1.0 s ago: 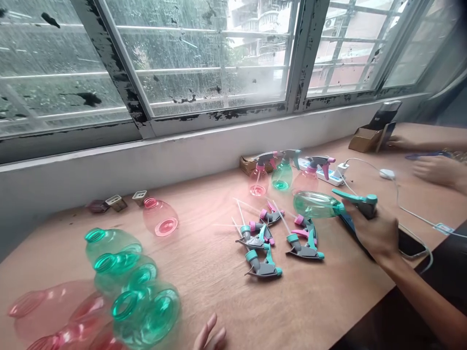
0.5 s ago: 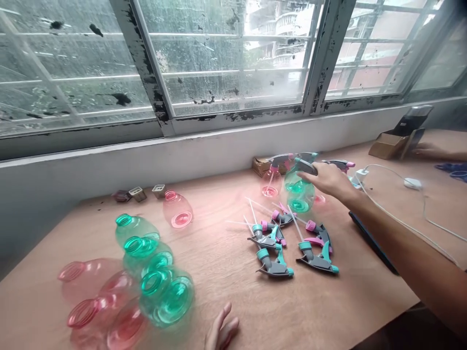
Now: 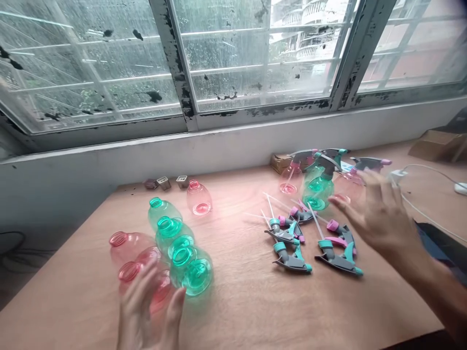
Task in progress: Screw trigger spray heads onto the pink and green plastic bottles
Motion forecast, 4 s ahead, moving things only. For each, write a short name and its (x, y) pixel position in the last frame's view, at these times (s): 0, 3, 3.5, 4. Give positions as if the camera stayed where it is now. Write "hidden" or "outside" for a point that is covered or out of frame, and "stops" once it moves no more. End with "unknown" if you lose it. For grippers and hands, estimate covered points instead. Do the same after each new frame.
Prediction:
green plastic bottle: (191, 269) hidden (270, 289) (268, 293)
grey and teal trigger spray head: (292, 261) hidden (332, 302) (331, 305)

